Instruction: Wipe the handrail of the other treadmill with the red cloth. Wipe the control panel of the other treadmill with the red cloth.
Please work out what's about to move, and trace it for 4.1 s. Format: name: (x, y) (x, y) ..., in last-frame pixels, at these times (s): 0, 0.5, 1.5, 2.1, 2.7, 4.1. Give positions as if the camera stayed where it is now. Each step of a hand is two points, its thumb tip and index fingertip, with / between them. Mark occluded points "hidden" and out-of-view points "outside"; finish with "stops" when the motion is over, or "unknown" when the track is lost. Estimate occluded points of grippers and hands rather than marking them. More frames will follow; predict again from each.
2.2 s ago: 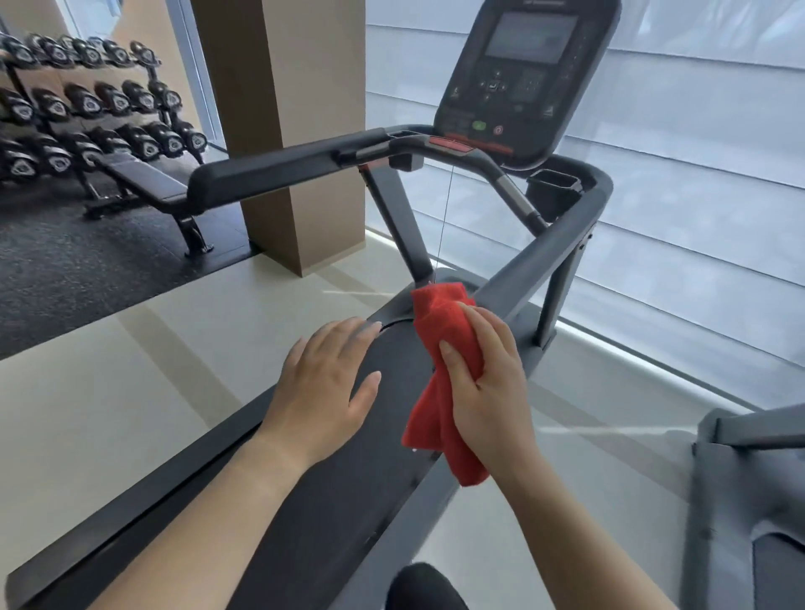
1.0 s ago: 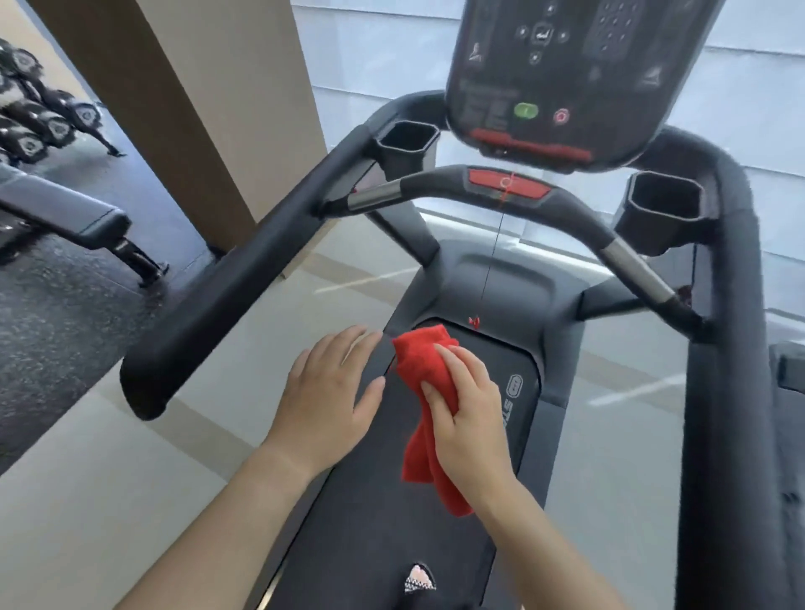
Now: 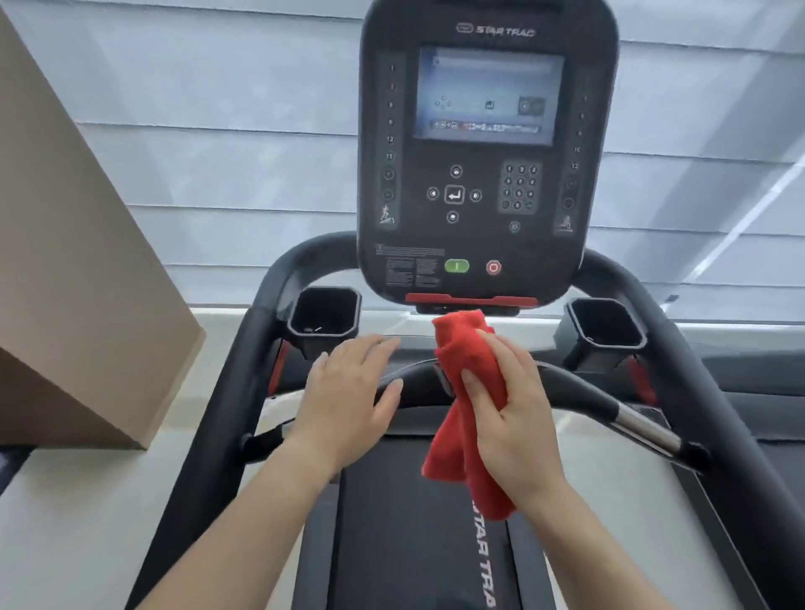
red cloth: (467, 400) (487, 293) (527, 51) (560, 3) (559, 8) (510, 13)
left hand: (398, 380)/(394, 345) (413, 284)/(412, 267) (471, 26)/(470, 4) outside outside outside
right hand: (468, 368)/(473, 332) (492, 267)/(499, 242) (527, 29)/outside outside outside outside

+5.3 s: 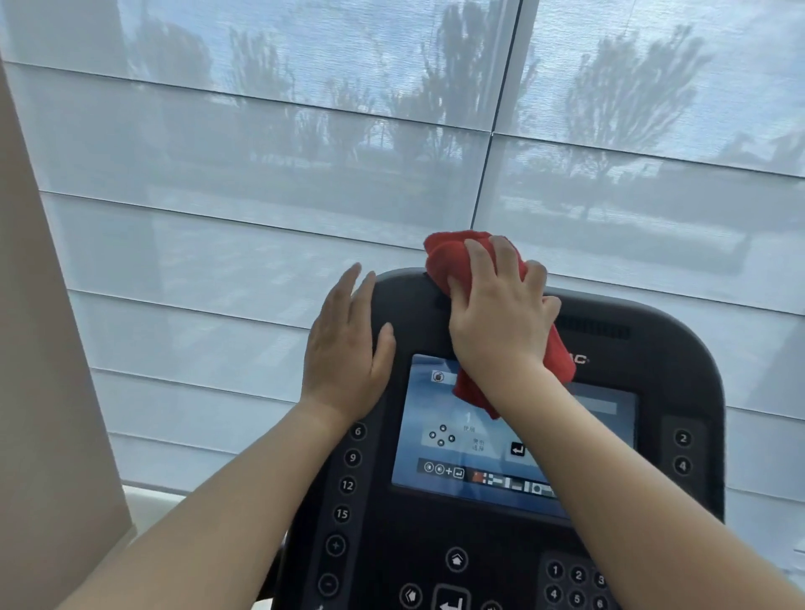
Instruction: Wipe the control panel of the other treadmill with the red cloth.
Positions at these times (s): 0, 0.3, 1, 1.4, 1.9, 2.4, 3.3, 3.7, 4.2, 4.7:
red cloth: (484, 308) (498, 346) (640, 343) (651, 363) (682, 400) (704, 463) (572, 387) (520, 391) (418, 403) (394, 433)
left hand: (387, 321)/(371, 272) (397, 326)/(378, 275) (538, 317)/(532, 288) (538, 318)/(532, 286) (575, 331)/(588, 296) (608, 356)/(619, 319) (461, 321)/(477, 283) (367, 388)/(389, 342) (320, 439)/(338, 384) (306, 453)/(324, 393)
right hand: (458, 275)/(474, 234) (468, 344)/(482, 298) (623, 310)/(646, 277) (633, 334)/(656, 298) (665, 370)/(690, 334) (687, 427)/(715, 393) (541, 373)/(560, 329) (490, 385)/(506, 339) (389, 388)/(407, 347) (368, 427)/(387, 377)

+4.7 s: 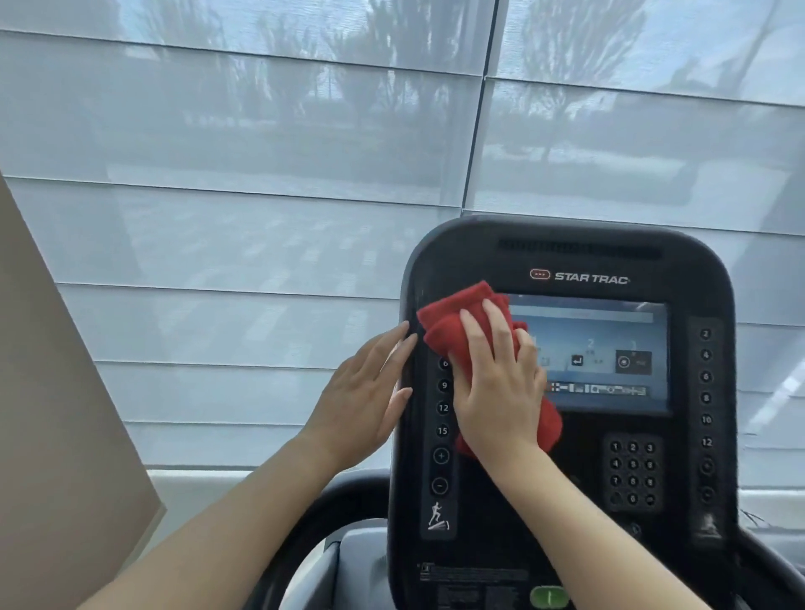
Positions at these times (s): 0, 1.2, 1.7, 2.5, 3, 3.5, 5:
red cloth: (481, 358) (531, 474) (541, 503) (600, 509) (646, 509) (698, 511) (671, 532)
left hand: (407, 386)/(410, 335) (427, 450)/(427, 392) (435, 492)/(437, 432) (516, 469)/(518, 414) (532, 475)/(522, 413) (618, 475)/(603, 413) (573, 538)/(566, 475)
right hand: (455, 357)/(468, 313) (508, 461)/(520, 418) (516, 487)/(529, 444) (576, 512)/(581, 464) (616, 515)/(623, 470) (670, 517)/(678, 471) (639, 538)/(648, 491)

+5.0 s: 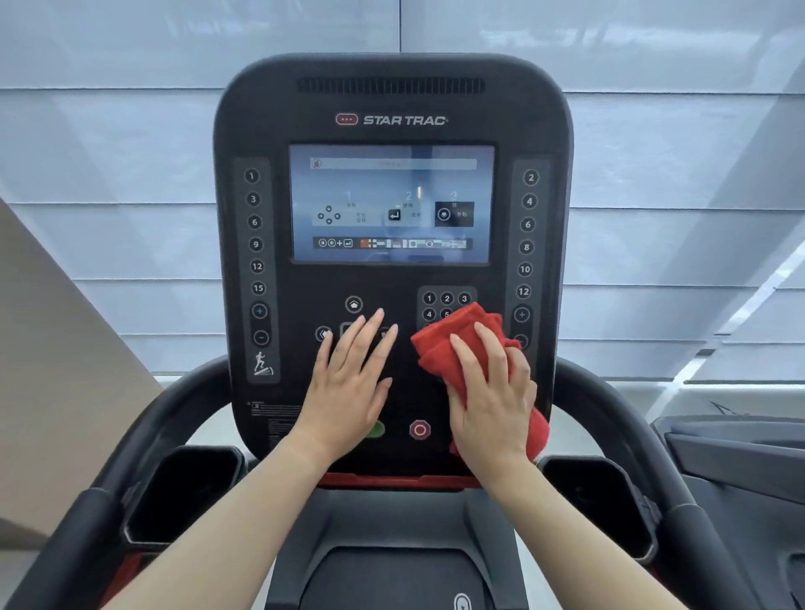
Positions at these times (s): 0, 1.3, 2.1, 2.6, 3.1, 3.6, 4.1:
red cloth: (475, 372) (348, 389) (278, 310) (250, 381) (259, 398) (313, 406) (435, 405)
left hand: (384, 379)/(388, 328) (248, 416)/(250, 354) (212, 408)/(208, 349) (191, 476)/(207, 438) (199, 476)/(211, 435) (206, 476)/(219, 446) (243, 428)/(252, 378)
right hand: (451, 380)/(457, 337) (331, 400)/(327, 356) (259, 312)/(261, 272) (234, 381)/(241, 343) (250, 405)/(242, 363) (302, 404)/(303, 368) (426, 394)/(443, 359)

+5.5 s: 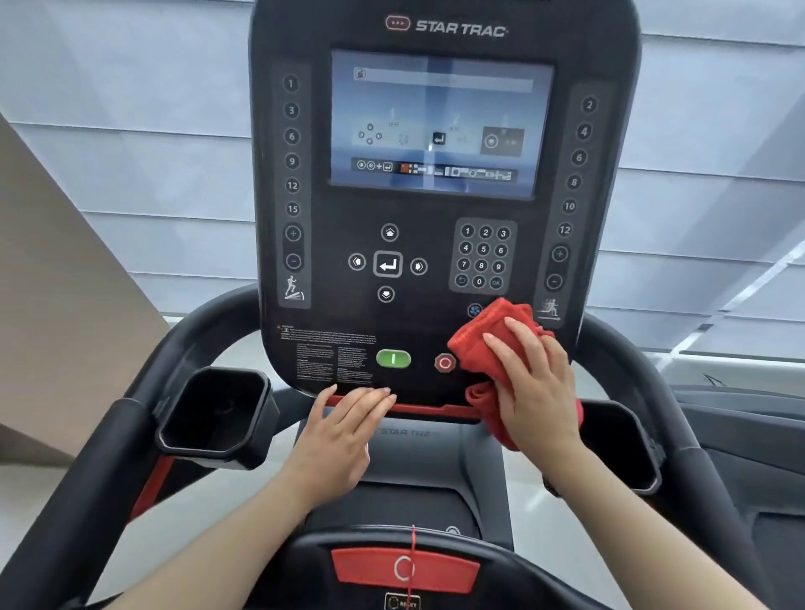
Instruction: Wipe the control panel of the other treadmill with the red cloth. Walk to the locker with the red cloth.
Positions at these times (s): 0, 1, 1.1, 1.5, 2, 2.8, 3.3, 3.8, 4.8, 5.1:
red cloth: (509, 365) (499, 377) (504, 379) (463, 366) (478, 315) (541, 299) (516, 341) (503, 360) outside outside
left hand: (360, 447)/(386, 396) (382, 379)/(399, 334) (382, 379)/(399, 334) (360, 365)/(354, 311) (377, 361)/(366, 309) (416, 339)/(416, 283) (410, 344)/(417, 289) (383, 376)/(394, 320) (439, 581)/(478, 488) outside
right hand: (497, 373)/(491, 335) (491, 397)/(460, 363) (503, 401)/(465, 369) (448, 384)/(413, 359) (459, 327)/(440, 292) (518, 294)/(532, 255) (502, 347)/(503, 307) (485, 366)/(489, 320) outside/(585, 609) outside

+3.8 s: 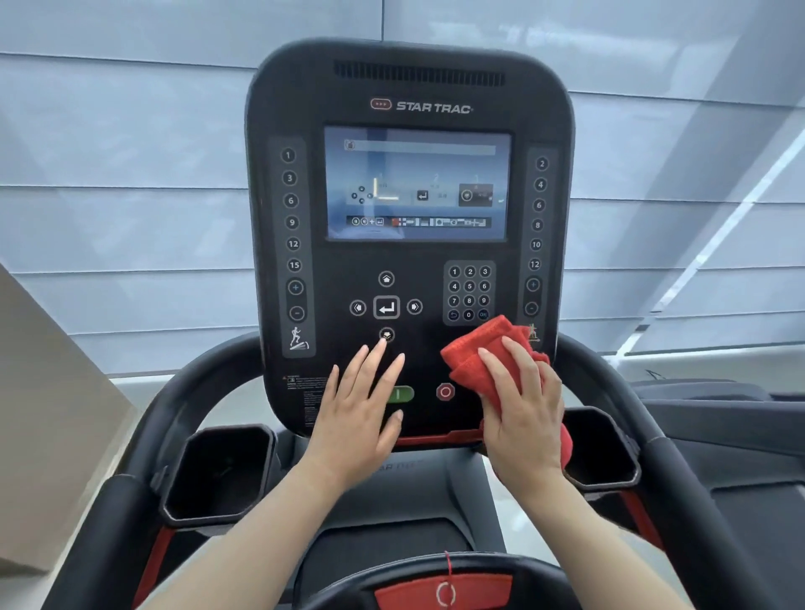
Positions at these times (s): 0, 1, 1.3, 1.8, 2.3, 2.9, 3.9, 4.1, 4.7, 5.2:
red cloth: (503, 382) outside outside hidden hidden hidden hidden hidden hidden hidden
left hand: (396, 412)/(398, 358) (494, 591)/(510, 500) outside unknown
right hand: (488, 390)/(486, 349) outside/(622, 584) outside unknown

